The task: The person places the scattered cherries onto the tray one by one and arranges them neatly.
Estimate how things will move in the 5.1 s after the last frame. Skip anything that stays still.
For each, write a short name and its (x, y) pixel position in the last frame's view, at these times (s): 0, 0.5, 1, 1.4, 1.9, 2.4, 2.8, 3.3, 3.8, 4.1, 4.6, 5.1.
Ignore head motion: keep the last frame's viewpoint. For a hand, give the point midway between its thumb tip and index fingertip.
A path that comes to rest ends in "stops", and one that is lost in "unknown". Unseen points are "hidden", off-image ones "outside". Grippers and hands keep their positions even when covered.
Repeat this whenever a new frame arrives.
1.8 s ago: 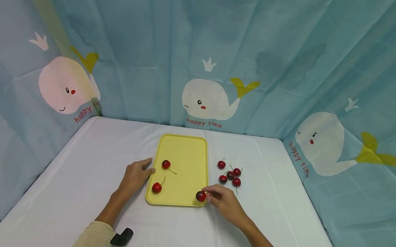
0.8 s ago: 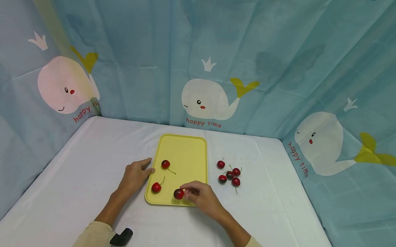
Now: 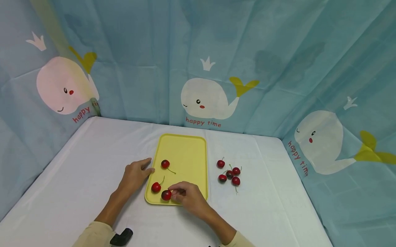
dark red cherry: (166, 196) (161, 196) stops
right hand: (165, 196) (160, 197) (158, 198) (157, 198) (159, 197) (164, 195) (173, 192) (184, 190) (195, 189) (200, 189) (210, 189) (220, 189)

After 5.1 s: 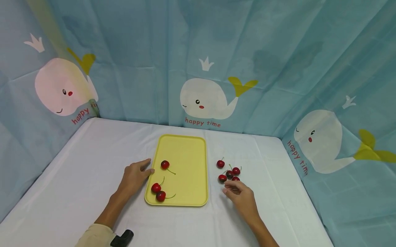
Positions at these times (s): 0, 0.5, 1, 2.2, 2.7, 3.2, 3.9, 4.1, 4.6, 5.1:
red cherry: (236, 179) (236, 179) (236, 179) (238, 181) (238, 181) (230, 183) (213, 183) (208, 183) (199, 182) (191, 181)
right hand: (220, 189) (228, 189) (234, 190) (241, 192) (241, 190) (232, 187) (215, 185) (211, 185) (201, 184) (192, 182)

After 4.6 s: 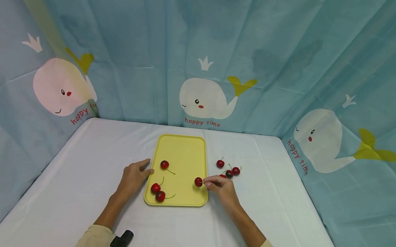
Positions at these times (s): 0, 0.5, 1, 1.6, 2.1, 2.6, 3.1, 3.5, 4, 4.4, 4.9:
red cherry: (199, 182) (190, 181) (182, 180) (172, 179) (165, 177) (162, 176) (161, 177) (166, 175) stops
right hand: (201, 184) (192, 182) (184, 181) (173, 179) (166, 176) (162, 175) (164, 176) (168, 176) (174, 177) (182, 177) (188, 178)

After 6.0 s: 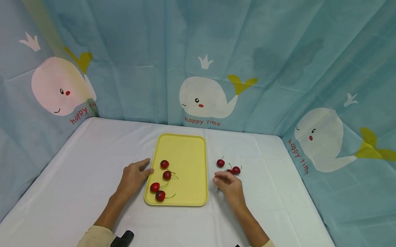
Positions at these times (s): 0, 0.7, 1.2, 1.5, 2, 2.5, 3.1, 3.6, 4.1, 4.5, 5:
red cherry: (222, 178) (222, 178) (222, 177) (221, 178) (222, 179) (222, 179) (220, 179) (216, 176) (209, 174) (204, 173) (197, 171)
right hand: (210, 179) (220, 177) (217, 178) (216, 179) (217, 180) (217, 180) (216, 180) (212, 177) (205, 175) (200, 175) (193, 172)

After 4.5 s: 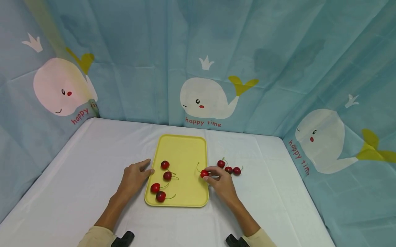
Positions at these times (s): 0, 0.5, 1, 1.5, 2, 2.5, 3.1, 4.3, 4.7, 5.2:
red cherry: (204, 174) (198, 171) (194, 170) stops
right hand: (200, 176) (193, 173) (189, 171) (188, 170) (186, 170) (187, 170) (190, 172) (210, 171) (218, 171) (227, 172)

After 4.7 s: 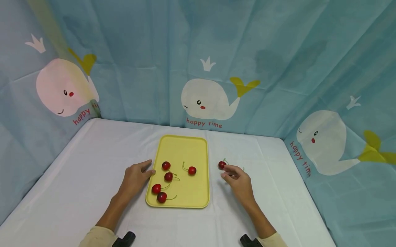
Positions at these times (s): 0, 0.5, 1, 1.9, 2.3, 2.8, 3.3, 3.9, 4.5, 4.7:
red cherry: (238, 172) (238, 172) (238, 172) (238, 174) (240, 175) (242, 175) (239, 172) (231, 172) (223, 172) (218, 173)
right hand: (219, 172) (228, 173) (232, 173) (232, 175) (234, 177) (237, 175) (235, 173) (226, 174) (218, 175) (214, 175)

